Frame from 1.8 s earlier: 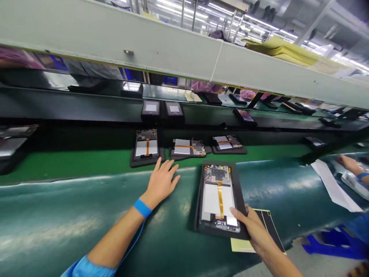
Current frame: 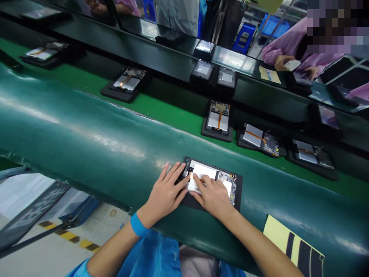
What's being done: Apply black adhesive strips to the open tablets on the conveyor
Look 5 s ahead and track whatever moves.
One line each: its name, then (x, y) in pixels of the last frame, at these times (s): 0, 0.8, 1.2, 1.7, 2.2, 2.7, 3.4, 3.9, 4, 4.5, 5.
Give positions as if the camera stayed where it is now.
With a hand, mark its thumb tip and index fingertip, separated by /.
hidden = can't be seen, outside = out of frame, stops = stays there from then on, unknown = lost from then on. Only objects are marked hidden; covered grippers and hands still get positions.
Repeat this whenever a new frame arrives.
open tablet on black foam pad: (212, 183) (212, 182) (212, 181) (211, 181) (211, 182) (209, 182) (209, 183) (208, 183) (208, 183) (204, 184) (202, 185)
black adhesive strip: hidden hidden hidden hidden hidden hidden hidden hidden hidden (165, 177) (174, 184)
left hand: (185, 187)/(191, 177) (186, 189)/(192, 176) (186, 189)/(191, 177) (187, 190)/(192, 176) (187, 190)/(191, 177) (186, 190)/(190, 177) (186, 190)/(190, 178) (185, 189)/(191, 177) (186, 189)/(191, 177) (170, 187)/(177, 163) (179, 187)/(189, 169)
right hand: (191, 192)/(193, 175) (191, 192)/(192, 177) (192, 193)/(192, 177) (196, 190)/(194, 178) (197, 189)/(194, 178) (201, 182)/(194, 176) (203, 181)/(194, 176) (200, 184)/(193, 177) (199, 183)/(193, 177) (200, 174)/(196, 168) (193, 180)/(186, 176)

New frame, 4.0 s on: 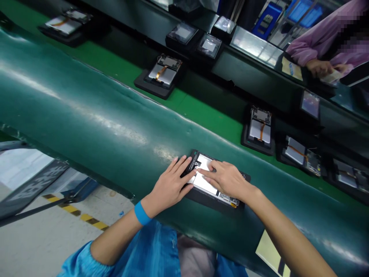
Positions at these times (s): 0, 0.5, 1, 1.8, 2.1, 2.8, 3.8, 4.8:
black adhesive strip: hidden (174, 171) (183, 178) (189, 185) (186, 186) (187, 189) (184, 174) (183, 174)
small black snips: hidden hidden (211, 177) (211, 179) (212, 180) (208, 177) (219, 179) (219, 173)
left hand: (191, 183)/(197, 171) (179, 182)/(188, 156) (188, 182)/(199, 164) (194, 192)/(202, 164) (194, 204)/(195, 157) (200, 199)/(200, 156) (195, 182)/(197, 157) (199, 176)/(198, 178)
right hand: (206, 179)/(199, 171) (210, 170)/(205, 163) (203, 176)/(196, 172) (200, 186)/(194, 178) (197, 181)/(194, 179) (191, 177)/(193, 180) (206, 174)/(206, 181) (203, 177)/(205, 173)

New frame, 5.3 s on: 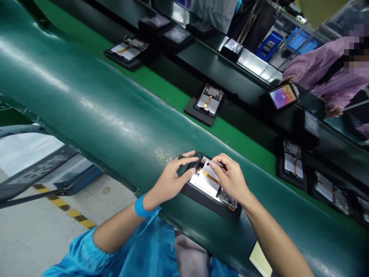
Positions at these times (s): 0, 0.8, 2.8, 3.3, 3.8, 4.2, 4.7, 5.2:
open tablet on black foam pad: (212, 183) (212, 185) (296, 151) stops
open tablet on black foam pad: (293, 161) (293, 161) (307, 166) (313, 211) (243, 180) (232, 176) (218, 174) (218, 176)
black adhesive strip: (183, 168) hidden hidden hidden (179, 159) hidden hidden hidden
small black snips: (221, 165) hidden hidden hidden hidden (262, 187) (227, 188) hidden
left hand: (194, 170)/(198, 161) (193, 184)/(201, 172) unknown
right hand: (211, 163)/(209, 167) (202, 169)/(201, 168) (326, 185)/(318, 184) (334, 238)/(321, 241) unknown

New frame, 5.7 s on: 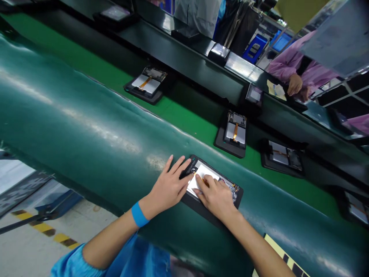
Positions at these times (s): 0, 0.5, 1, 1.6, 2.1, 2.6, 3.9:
left hand: (187, 181)/(194, 175) (187, 185)/(196, 175) (188, 186)/(195, 176) (187, 187)/(195, 176) (186, 186)/(194, 174) (185, 185)/(193, 176) (179, 185)/(188, 168)
right hand: (197, 188)/(196, 176) (197, 188)/(197, 178) (197, 189)/(197, 178) (196, 190)/(194, 178) (195, 190)/(194, 177) (202, 175)/(197, 173) (199, 173)/(200, 168)

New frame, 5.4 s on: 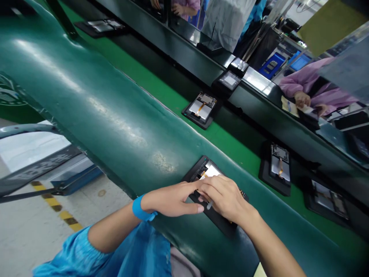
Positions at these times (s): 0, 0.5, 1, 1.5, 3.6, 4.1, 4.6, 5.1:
open tablet on black foam pad: (218, 194) (213, 191) (214, 190) (216, 190) (302, 168) stops
open tablet on black foam pad: (280, 164) (280, 164) (280, 164) (280, 164) hidden (309, 197) (248, 201) (234, 194)
black adhesive strip: hidden (183, 180) hidden hidden hidden hidden (190, 176) (192, 179)
small black snips: hidden (225, 175) (212, 174) (212, 174) hidden hidden hidden (269, 206)
left hand: (205, 210)/(212, 197) (192, 188)/(196, 162) (190, 184)/(197, 176) (197, 188)/(204, 175) unknown
right hand: (204, 191)/(199, 193) (215, 173)/(215, 177) (206, 174)/(205, 176) (208, 172)/(207, 172) unknown

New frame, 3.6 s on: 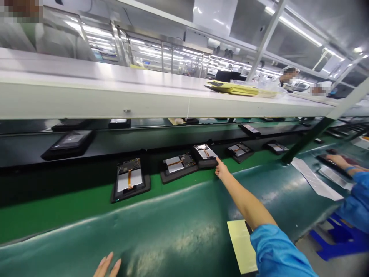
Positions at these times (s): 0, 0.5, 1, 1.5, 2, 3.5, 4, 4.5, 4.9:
open tablet on black foam pad: hidden (218, 164) (195, 211) (191, 214) (170, 250) stops
small black snips: hidden hidden hidden (212, 194) (211, 228) hidden hidden hidden hidden

